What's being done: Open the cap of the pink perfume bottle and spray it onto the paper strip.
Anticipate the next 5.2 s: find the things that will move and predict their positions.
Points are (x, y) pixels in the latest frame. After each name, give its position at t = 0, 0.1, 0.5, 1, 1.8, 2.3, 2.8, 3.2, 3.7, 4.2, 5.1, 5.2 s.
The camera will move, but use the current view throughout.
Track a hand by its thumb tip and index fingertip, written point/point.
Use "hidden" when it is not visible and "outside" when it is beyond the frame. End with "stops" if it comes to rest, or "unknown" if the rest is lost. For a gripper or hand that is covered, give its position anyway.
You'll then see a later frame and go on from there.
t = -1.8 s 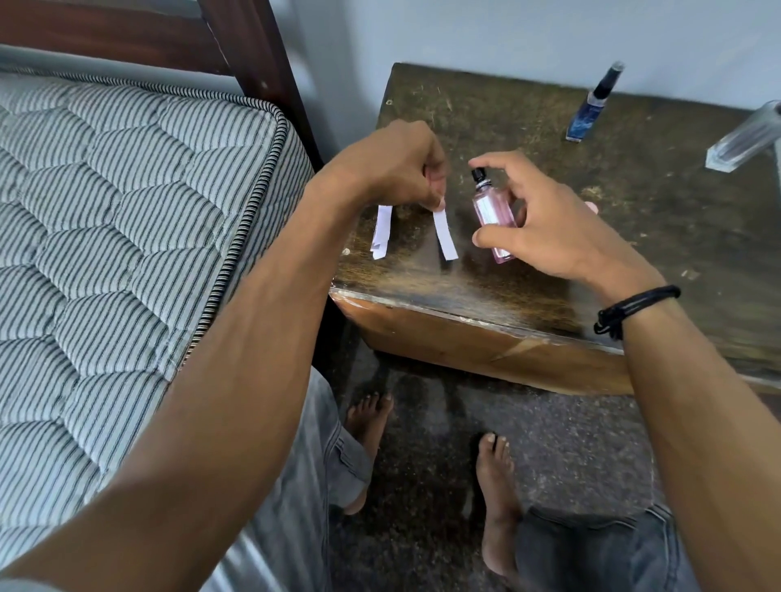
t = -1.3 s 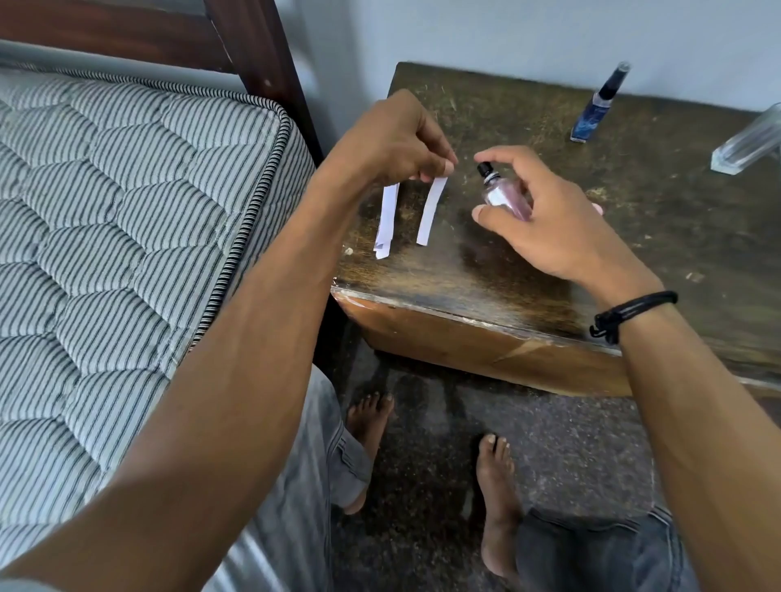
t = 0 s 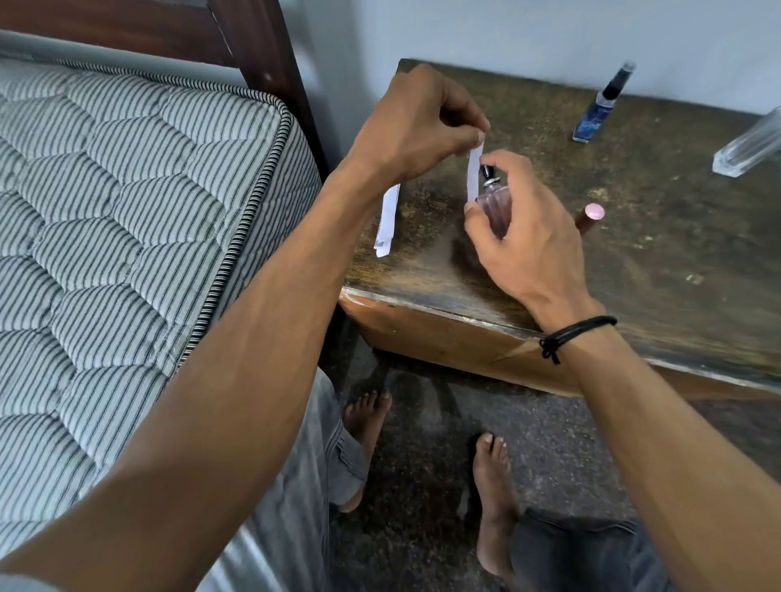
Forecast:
pink perfume bottle: (495, 205) (495, 205) (500, 202) (500, 204) (497, 212) (501, 208) (523, 189) (523, 192) (521, 192) (520, 192) (524, 185) (530, 171)
white paper strip: (473, 173) (476, 173) (484, 169) (485, 168) (479, 168) (483, 165) (452, 201) (451, 207) (456, 205) (461, 198) (457, 219) (457, 219)
left hand: (475, 135)/(480, 134) (477, 137)/(481, 135) (481, 143)/(482, 140) (481, 144)/(484, 140) (469, 133)/(471, 129) (471, 134)/(474, 130) (454, 159)/(458, 154) (456, 166)/(460, 160) (452, 166)/(455, 162) (458, 157)/(460, 150) (471, 146)/(476, 137) (477, 158)/(490, 132)
right hand: (474, 206)/(486, 162) (474, 202)/(488, 162) (482, 194)/(498, 158) (482, 196)/(500, 164) (477, 204)/(492, 168) (481, 202)/(500, 162) (502, 184)/(538, 142) (506, 180)/(541, 144) (503, 180)/(537, 144) (500, 185)/(537, 145) (498, 170)/(536, 156) (511, 150)/(543, 139)

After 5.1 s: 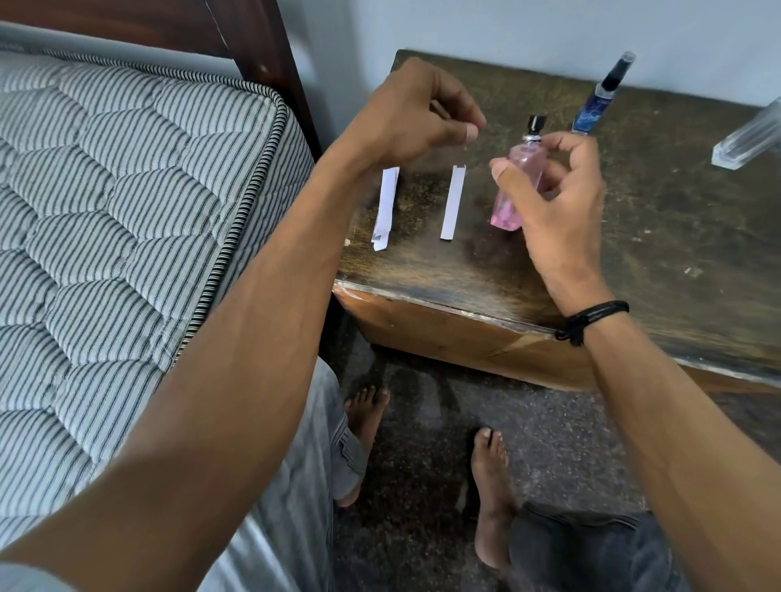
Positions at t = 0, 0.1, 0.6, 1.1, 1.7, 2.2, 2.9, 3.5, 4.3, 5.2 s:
pink perfume bottle: (522, 177) (529, 163) (551, 130) (525, 135) (519, 149) (528, 164) (528, 154) (531, 148) (537, 147) (545, 169)
metallic pink bottle cap: hidden hidden hidden hidden (595, 198) (593, 116) (576, 123) (580, 116) (572, 112) (571, 127)
left hand: (469, 138)/(474, 129) (476, 151)/(489, 124) (531, 178)/(539, 135) (521, 177)/(524, 136) (523, 184)/(509, 139) (524, 201)/(521, 152) (526, 194)/(529, 142) (538, 185)/(542, 124) (550, 183)/(533, 133) (519, 184)/(527, 145)
right hand: (497, 162)/(535, 148) (510, 142)/(541, 131) (526, 126)/(563, 111) (523, 144)/(553, 111) (563, 224)/(566, 199) (567, 133)/(586, 99) (547, 136)/(560, 108) (550, 136)/(560, 108) (532, 150)/(550, 123) (545, 172)/(555, 128)

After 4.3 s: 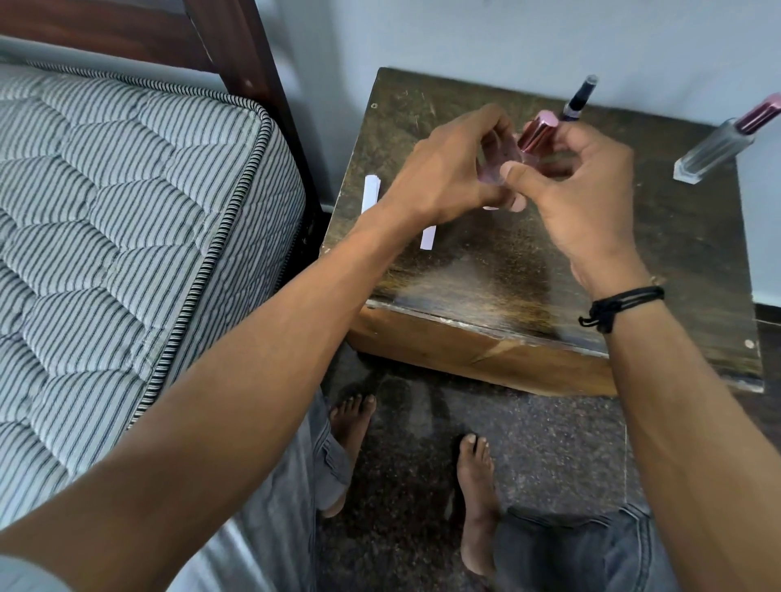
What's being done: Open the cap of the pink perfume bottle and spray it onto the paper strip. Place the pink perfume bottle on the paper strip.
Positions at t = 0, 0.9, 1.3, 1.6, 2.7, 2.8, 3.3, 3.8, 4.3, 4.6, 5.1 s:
pink perfume bottle: (506, 162) (515, 183) (512, 185) (513, 178) stops
metallic pink bottle cap: (538, 131) (539, 144) stops
white paper strip: (428, 237) (428, 237) (428, 237) (428, 237) (431, 212) (433, 202) (424, 176) (429, 171) (433, 176) (427, 160) (412, 134)
left hand: (521, 196)/(505, 148) (493, 196)/(500, 159) (492, 202)/(500, 164) (446, 149)/(452, 132) (440, 179)/(441, 177) (436, 163)/(438, 158) (430, 143)/(427, 133) (432, 141)/(434, 131) (439, 138)/(440, 127) (431, 119)/(430, 112) (366, 97)/(370, 90)
right hand: (503, 165)/(520, 139) (517, 186)/(525, 145) (514, 192)/(526, 146) (521, 154)/(610, 47) (431, 248)/(453, 249) (435, 251)/(454, 249) (430, 218)/(435, 219) (438, 208)/(446, 197) (440, 210)/(441, 211) (431, 201)/(431, 201) (413, 178)/(409, 184)

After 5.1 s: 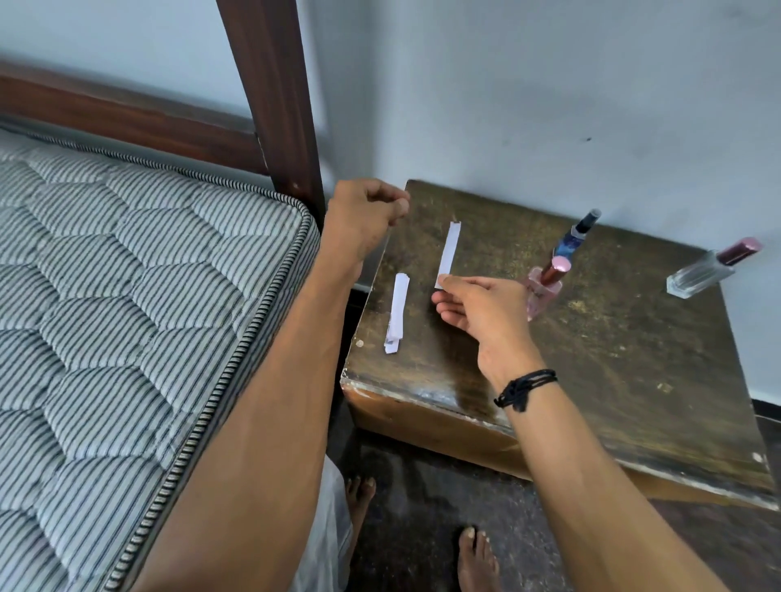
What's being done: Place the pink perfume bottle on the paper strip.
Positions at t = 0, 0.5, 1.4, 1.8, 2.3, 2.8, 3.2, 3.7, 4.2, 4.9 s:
pink perfume bottle: (539, 292) (539, 292) (539, 292) (539, 292) (539, 292) (539, 292) (532, 290) (520, 251) (473, 205) (451, 192)
metallic pink bottle cap: (555, 271) (555, 271) (555, 271) (555, 271) (555, 271) (555, 271) (553, 268) (547, 220) (495, 178) (470, 161)
white paper strip: (449, 253) (435, 239) (430, 240) stops
left hand: (402, 210)/(407, 205) (403, 235)/(410, 223) (410, 243)/(416, 231) (411, 245)/(416, 230) (417, 258)/(419, 242) (422, 252)/(424, 235) stops
right hand: (441, 280)/(438, 286) (429, 260)/(425, 271) (435, 250)/(425, 271) (438, 257)/(432, 273) (440, 237)/(449, 240) (585, 306)/(572, 252) (537, 317)/(533, 282) (530, 258)/(528, 242) (475, 213)/(483, 190) (454, 196)/(462, 178)

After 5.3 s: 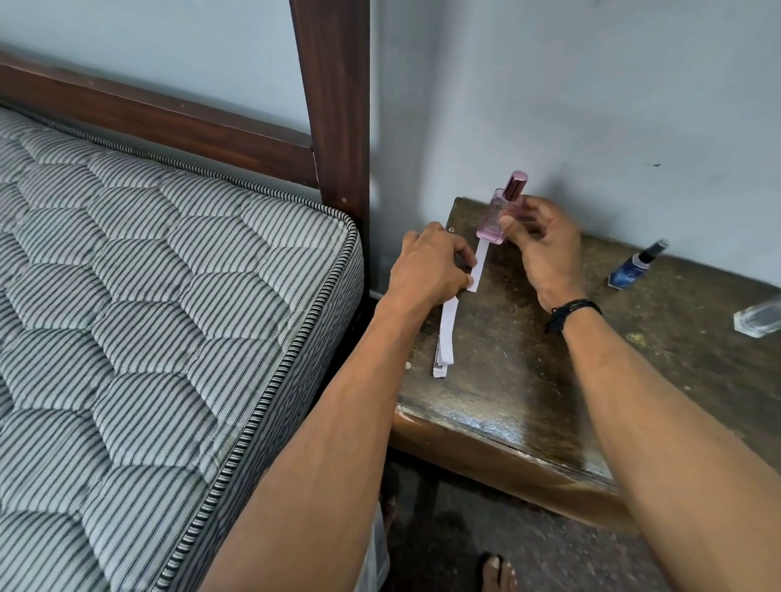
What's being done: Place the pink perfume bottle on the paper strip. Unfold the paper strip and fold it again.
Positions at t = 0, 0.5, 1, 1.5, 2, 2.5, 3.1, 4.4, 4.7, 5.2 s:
left hand: (472, 278)/(475, 259) (471, 280)/(475, 261) (472, 279)/(474, 261) (472, 280)/(474, 261) (473, 278)/(473, 259) (466, 273)/(472, 256) (465, 276)/(474, 270) (414, 356)/(437, 315) (430, 355)/(446, 294) (436, 356)/(440, 326)
right hand: (500, 219)/(510, 199) (497, 223)/(505, 203) (497, 224)/(504, 204) (495, 226)/(504, 207) (488, 232)/(508, 207) (490, 247)/(542, 206) (516, 340)/(527, 323) (458, 372)/(452, 342) (454, 370)/(446, 357) (439, 372)/(435, 352)

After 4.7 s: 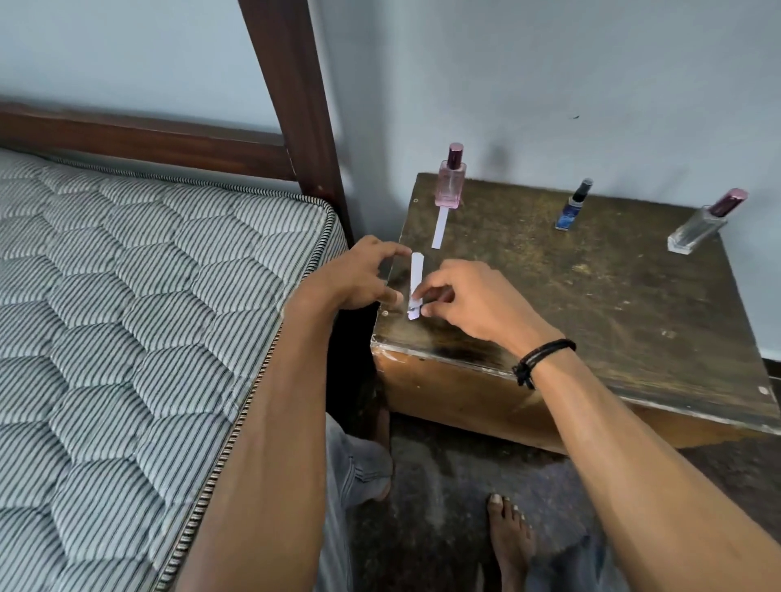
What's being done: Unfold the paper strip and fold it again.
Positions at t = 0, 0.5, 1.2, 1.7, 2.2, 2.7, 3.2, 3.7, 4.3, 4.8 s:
white paper strip with printed underside: (416, 282) (418, 278) (418, 277) (419, 273) (420, 274) (421, 271) (421, 274) (423, 271) (422, 270) (429, 258)
left hand: (402, 301)/(411, 251) (408, 302)/(409, 278) (407, 311)/(408, 281) (406, 313)/(410, 257) (406, 314)/(412, 249) (406, 310)/(402, 282) (408, 305)/(412, 280) (415, 313)/(426, 291) (426, 293)/(428, 254) (427, 292)/(423, 251)
right hand: (422, 310)/(415, 300) (410, 313)/(406, 299) (412, 300)/(410, 297) (426, 277)/(427, 279) (415, 279)/(425, 291) (426, 273)/(423, 278) (429, 275)/(423, 280) (432, 274)/(424, 280) (429, 274)/(423, 277) (440, 257)/(433, 259)

